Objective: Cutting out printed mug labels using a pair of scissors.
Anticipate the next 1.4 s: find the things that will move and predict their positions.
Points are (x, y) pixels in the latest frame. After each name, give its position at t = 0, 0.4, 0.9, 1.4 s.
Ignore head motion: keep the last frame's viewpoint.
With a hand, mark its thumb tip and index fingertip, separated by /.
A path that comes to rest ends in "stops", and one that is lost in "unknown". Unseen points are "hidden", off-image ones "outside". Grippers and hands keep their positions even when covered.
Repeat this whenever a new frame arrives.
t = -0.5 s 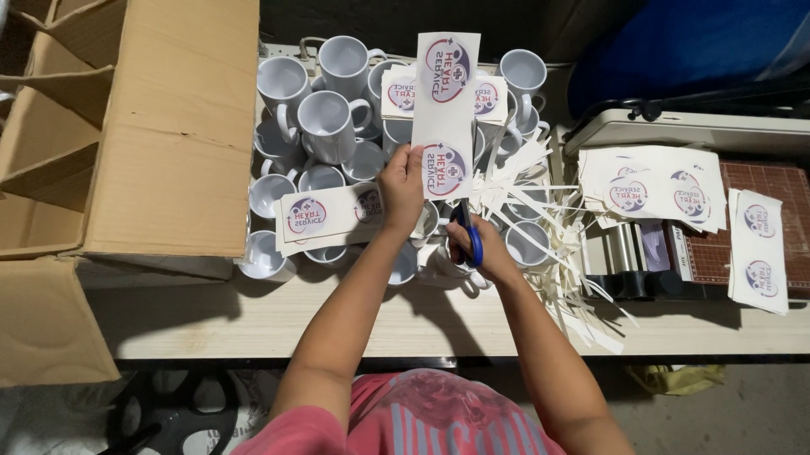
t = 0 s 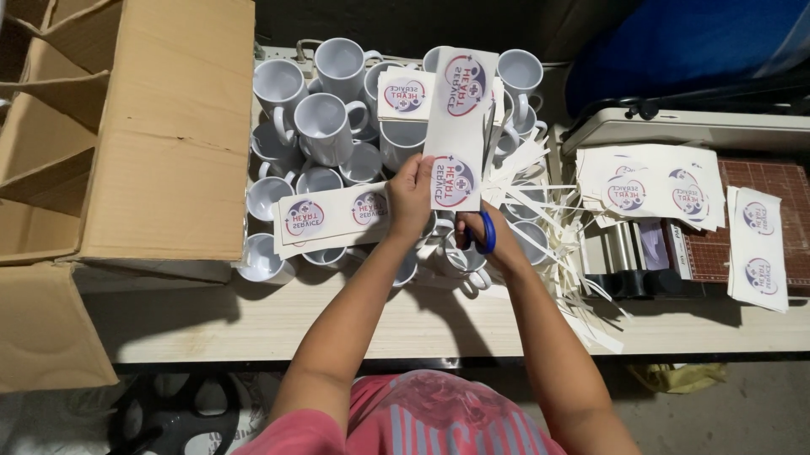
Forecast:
printed label paper strip: (459, 129) (463, 136) (475, 156) (476, 179)
left hand: (431, 158)/(438, 159) (437, 163)/(445, 169) (446, 180)/(450, 182) (447, 197)/(449, 194)
right hand: (460, 211)/(459, 217) (469, 210)/(461, 214) (470, 212)/(463, 211) (476, 210)/(467, 204)

